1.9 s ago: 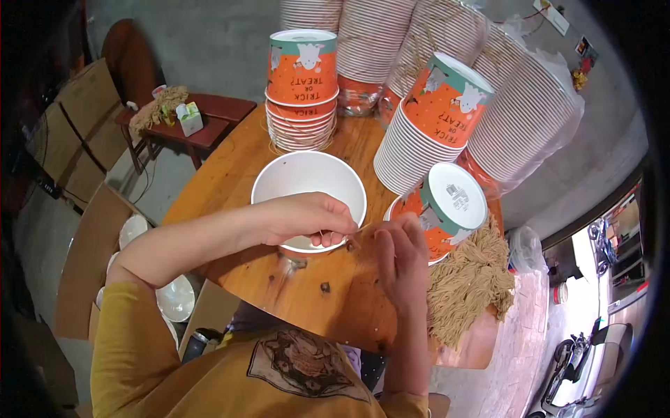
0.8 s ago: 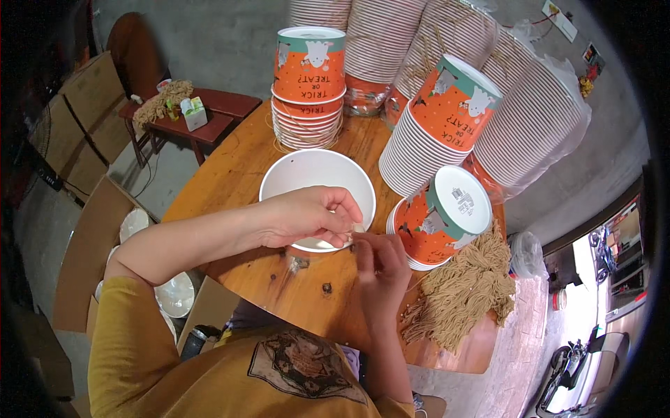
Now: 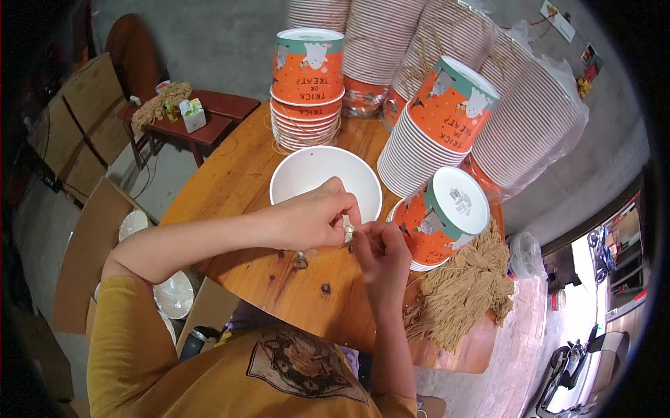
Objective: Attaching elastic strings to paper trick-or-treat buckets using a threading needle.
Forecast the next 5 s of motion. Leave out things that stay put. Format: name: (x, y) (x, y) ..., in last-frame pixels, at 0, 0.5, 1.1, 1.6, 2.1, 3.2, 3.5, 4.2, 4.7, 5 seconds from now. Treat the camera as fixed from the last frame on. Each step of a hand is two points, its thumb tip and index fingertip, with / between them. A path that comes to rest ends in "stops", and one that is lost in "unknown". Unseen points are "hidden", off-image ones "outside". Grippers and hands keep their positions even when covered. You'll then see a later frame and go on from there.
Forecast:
left hand: (337, 231)/(352, 220) (339, 226)/(342, 222) (341, 229)/(339, 224) (346, 234)/(356, 211) (344, 233)/(359, 204) (342, 227)/(344, 224) (344, 227)/(342, 225) (346, 228)/(341, 222) (344, 219)/(342, 210) (310, 242)/(320, 233)
right hand: (354, 237)/(364, 232) (354, 235)/(360, 235) (352, 242)/(360, 238) (359, 234)/(361, 231) (358, 231)/(359, 229) (358, 244)/(366, 237) (359, 244)/(366, 239) (351, 240)/(363, 232) (358, 262)/(363, 257) (373, 228)/(378, 224)

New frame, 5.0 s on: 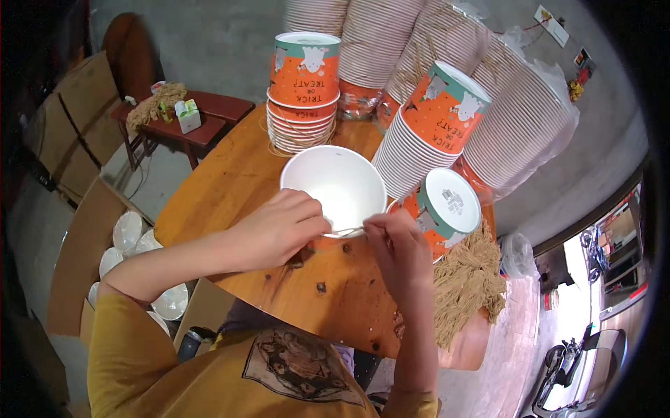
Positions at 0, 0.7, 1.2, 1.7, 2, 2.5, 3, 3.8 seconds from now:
orange trick-or-treat paper bucket: (333, 196) (341, 225) (341, 224) (325, 218) (327, 212) (338, 208) stops
tan elastic string: (349, 230) (325, 216) (322, 219) (333, 200) (365, 203) (374, 203) (364, 207) (363, 209)
left hand: (309, 242)/(319, 232) (310, 219)/(304, 214) (303, 208)/(296, 205) (311, 178)/(318, 172) (321, 176)/(334, 162) (318, 298)/(327, 287) (335, 289)/(342, 268) (323, 254)/(332, 240)
right hand: (372, 228)/(376, 225) (343, 212)/(347, 214) (344, 222)/(348, 225) (350, 203)/(355, 209) (416, 220)/(402, 213) (424, 230)/(419, 216) (335, 297)/(341, 277) (353, 266)/(360, 275)

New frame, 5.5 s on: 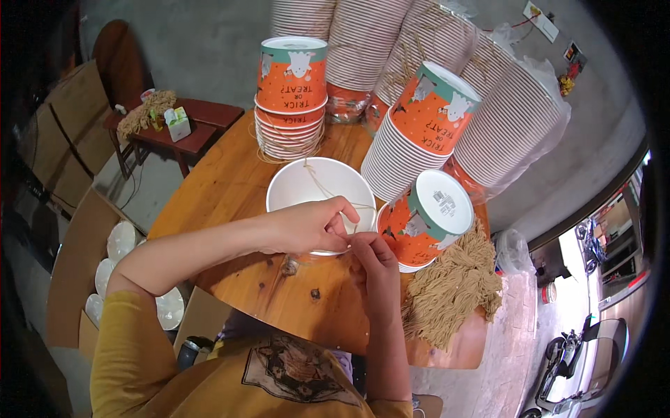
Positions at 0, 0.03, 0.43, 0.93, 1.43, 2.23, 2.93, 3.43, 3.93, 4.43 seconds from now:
tan elastic string: (354, 207) (354, 207) (360, 214) (356, 214) (364, 221) (357, 245) (364, 228) stops
left hand: (344, 247)/(351, 227) (344, 247)/(350, 228) (349, 235)/(351, 237) (355, 252)/(353, 255) (357, 249)/(354, 254) (347, 252)/(360, 239) (348, 243)/(344, 241) (350, 243)/(349, 235) (362, 244)/(364, 215) (360, 244)/(365, 214)
right hand: (356, 239)/(351, 240) (356, 239)/(351, 240) (368, 263)/(372, 253) (369, 232)/(370, 223) (358, 265)/(364, 261) (360, 256)/(368, 253) (353, 255)/(362, 251) (360, 251)/(366, 253) (363, 256)/(372, 244) (368, 253)/(373, 245)

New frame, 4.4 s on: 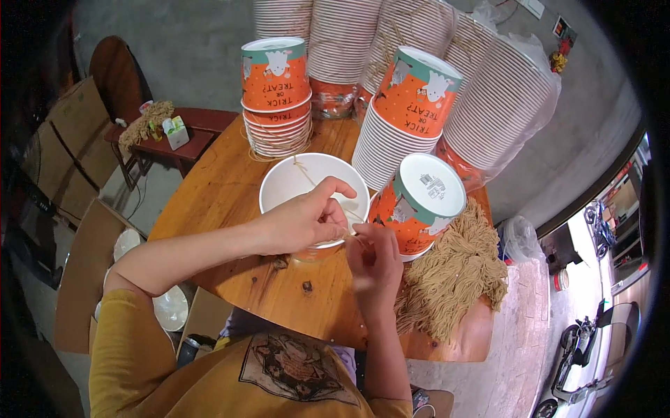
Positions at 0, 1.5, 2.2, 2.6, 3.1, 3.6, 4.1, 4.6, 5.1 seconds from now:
left hand: (346, 233)/(351, 203) (337, 230)/(339, 224) (332, 233)/(328, 228) (337, 232)/(331, 228) (333, 231)/(327, 227) (334, 245)/(331, 242) (333, 239)/(330, 237) (332, 236)/(324, 233) (331, 244)/(324, 236)
right hand: (357, 242)/(360, 233) (353, 244)/(361, 243) (354, 246)/(359, 247) (341, 248)/(354, 235) (350, 253)/(357, 249) (346, 253)/(358, 246) (344, 253)/(358, 243) (345, 255)/(355, 241) (343, 254)/(351, 247)

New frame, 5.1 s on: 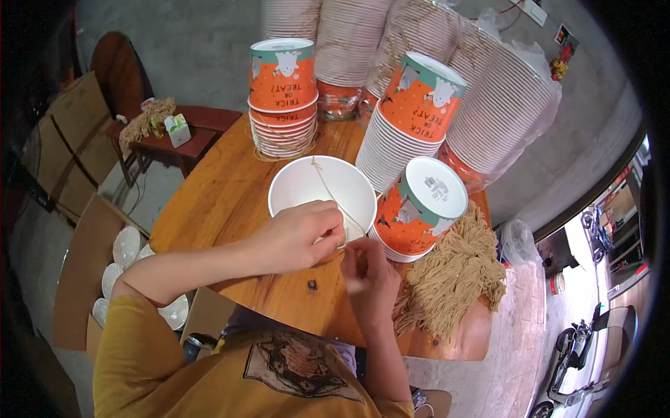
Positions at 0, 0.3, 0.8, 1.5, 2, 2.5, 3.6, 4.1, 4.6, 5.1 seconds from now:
orange trick-or-treat paper bucket: (322, 204) (319, 205) (334, 218) (335, 214) (317, 233) (190, 164) (286, 80) stops
orange trick-or-treat paper bucket: (421, 206) (421, 206) (421, 206) (421, 206) (421, 206) (421, 206) (421, 206) (414, 202) (413, 206) (491, 148)
tan elastic string: (349, 215) (346, 207) (317, 229) (319, 226) (303, 244) hidden hidden hidden hidden hidden
left hand: (338, 243)/(331, 235) (305, 254)/(315, 241) (287, 233)/(295, 231) (296, 231)/(286, 228) (277, 216)/(284, 196) (152, 138)/(157, 117) (225, 235)/(227, 233) (334, 260)/(334, 241) (364, 209)/(363, 195) (354, 204)/(350, 183)
right hand: (348, 253)/(357, 246) (368, 254)/(372, 243) (329, 223)/(331, 221) (338, 217)/(345, 220) (320, 268)/(328, 254) (237, 151)/(243, 151) (324, 154)/(333, 142) (424, 191)/(431, 184) (439, 192)/(443, 185) (541, 184)/(549, 183)

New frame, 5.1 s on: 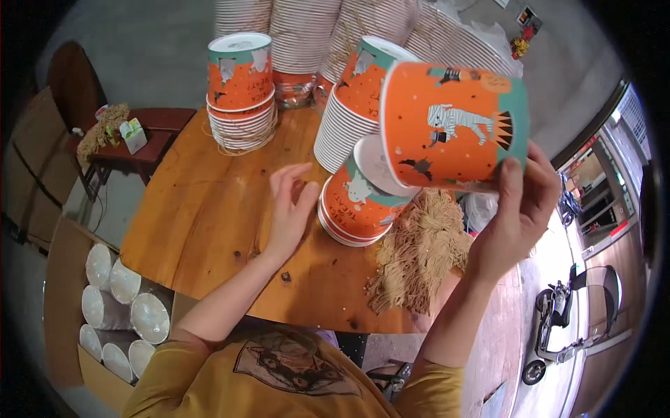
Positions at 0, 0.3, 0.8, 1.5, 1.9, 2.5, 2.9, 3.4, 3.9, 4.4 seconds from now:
orange trick-or-treat paper bucket: (452, 126) (338, 175) (258, 196) (264, 192) stops
tan elastic string: hidden hidden hidden (281, 265) (279, 269) (293, 254) (352, 302) (353, 302) (353, 304) (297, 226)
left hand: (316, 192)/(309, 171) (247, 201)/(256, 183) (243, 244)/(256, 222) (268, 278)/(278, 283) (265, 274)/(266, 285) (268, 250)/(263, 260) (273, 231)/(281, 215) (274, 224)/(283, 210) (294, 219)/(290, 223) (285, 192)/(275, 195)
right hand: (506, 160)/(514, 159) (427, 211)/(426, 205) (392, 237)/(394, 232) (312, 260)/(313, 250) (314, 257)/(313, 246) (292, 260)/(298, 257) (297, 239)/(305, 239) (293, 234)/(305, 233) (296, 231)/(304, 234) (311, 225)/(316, 221)

